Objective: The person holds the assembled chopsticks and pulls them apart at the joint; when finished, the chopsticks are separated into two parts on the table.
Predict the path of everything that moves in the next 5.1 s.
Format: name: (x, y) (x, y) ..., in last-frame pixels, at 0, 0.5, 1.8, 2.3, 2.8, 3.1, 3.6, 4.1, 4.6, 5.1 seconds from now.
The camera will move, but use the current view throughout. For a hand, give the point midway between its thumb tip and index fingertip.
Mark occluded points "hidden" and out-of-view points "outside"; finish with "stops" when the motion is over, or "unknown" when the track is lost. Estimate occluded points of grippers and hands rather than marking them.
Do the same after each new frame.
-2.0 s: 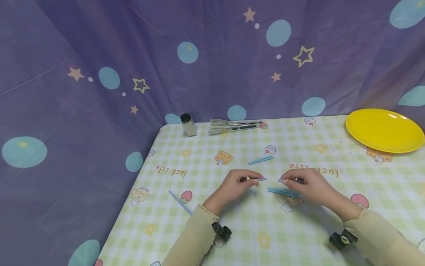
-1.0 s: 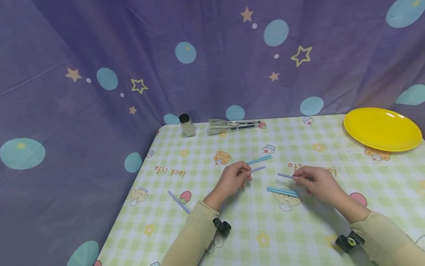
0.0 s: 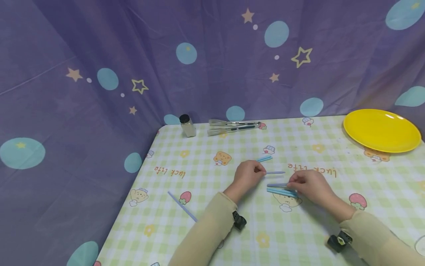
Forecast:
purple chopstick tip half: (274, 173) (282, 180) (280, 184) stops
left hand: (261, 173) (267, 177) (264, 179) (265, 182) stops

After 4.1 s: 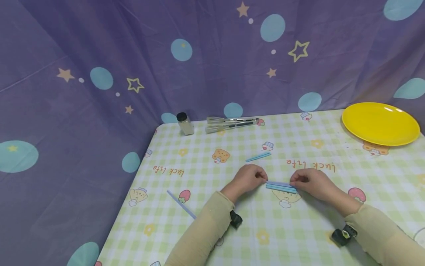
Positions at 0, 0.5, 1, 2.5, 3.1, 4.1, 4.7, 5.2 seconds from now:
purple chopstick tip half: (278, 183) (278, 183) (278, 183) (278, 182) (278, 182) (279, 181) (266, 167) (260, 159)
left hand: (262, 180) (261, 180) (261, 180) (259, 179) (259, 180) (260, 180) (248, 170) (243, 164)

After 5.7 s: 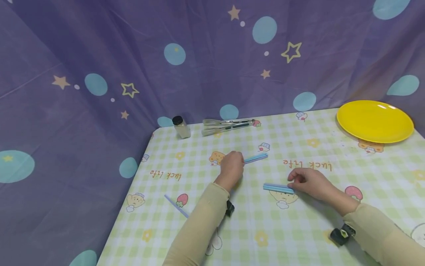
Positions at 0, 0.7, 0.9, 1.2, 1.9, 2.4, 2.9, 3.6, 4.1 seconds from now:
purple chopstick tip half: (171, 202) (171, 202) (171, 202) (171, 202) (172, 204) (172, 206) (172, 207) (177, 207) (183, 206)
purple chopstick handle half: (183, 214) (183, 214) (183, 214) (183, 214) (183, 214) (187, 222) (188, 221) (195, 216) (203, 207)
left hand: (238, 164) (233, 161) (228, 162) (212, 170) (183, 192) (178, 206) (170, 208) (176, 207) (180, 206)
right hand: (283, 183) (282, 183) (281, 182) (271, 179) (230, 195) (207, 210) (197, 221) (200, 218) (210, 203)

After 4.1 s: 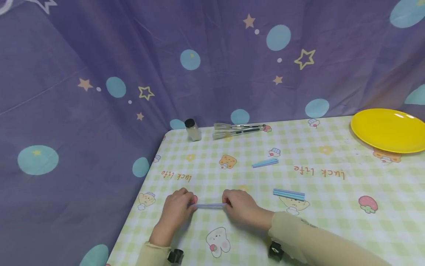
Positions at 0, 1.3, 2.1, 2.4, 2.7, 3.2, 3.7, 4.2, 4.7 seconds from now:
purple chopstick tip half: (195, 205) (234, 187) (254, 186) (261, 185) (264, 183) (264, 182) (257, 177) (256, 171) (256, 163)
purple chopstick handle half: (215, 206) (256, 181) (274, 183) (279, 184) (284, 182) (285, 181) (294, 175) stops
left hand: (190, 206) (231, 188) (257, 187) (264, 185) (268, 184) (269, 181) (257, 177) (247, 173) (245, 167)
right hand: (220, 205) (263, 181) (274, 185) (271, 185) (273, 184) (273, 182) (281, 176) (290, 174) (296, 171)

